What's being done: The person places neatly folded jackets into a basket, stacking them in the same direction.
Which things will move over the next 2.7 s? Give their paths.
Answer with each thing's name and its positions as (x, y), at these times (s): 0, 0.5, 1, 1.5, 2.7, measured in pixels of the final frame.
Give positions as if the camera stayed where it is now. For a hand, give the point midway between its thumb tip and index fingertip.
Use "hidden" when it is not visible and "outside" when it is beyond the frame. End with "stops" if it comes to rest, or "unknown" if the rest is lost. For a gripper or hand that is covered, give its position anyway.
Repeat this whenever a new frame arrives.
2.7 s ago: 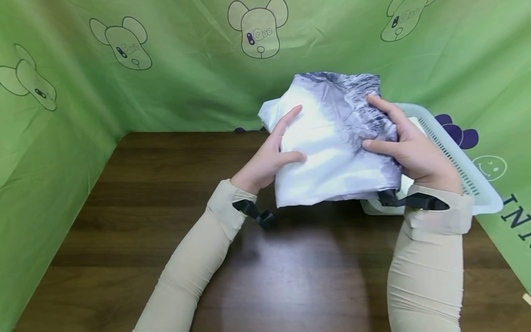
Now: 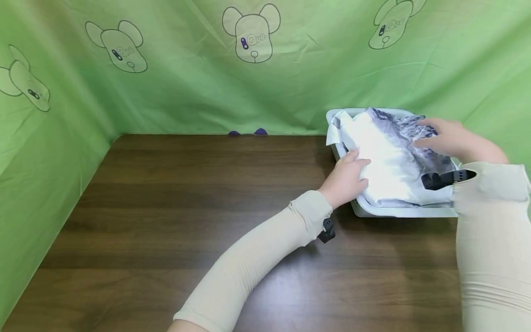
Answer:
left hand: (381, 169) (382, 184) (381, 185) (388, 190) (385, 201)
right hand: (429, 130) (353, 131) (350, 136) (363, 145) (369, 135)

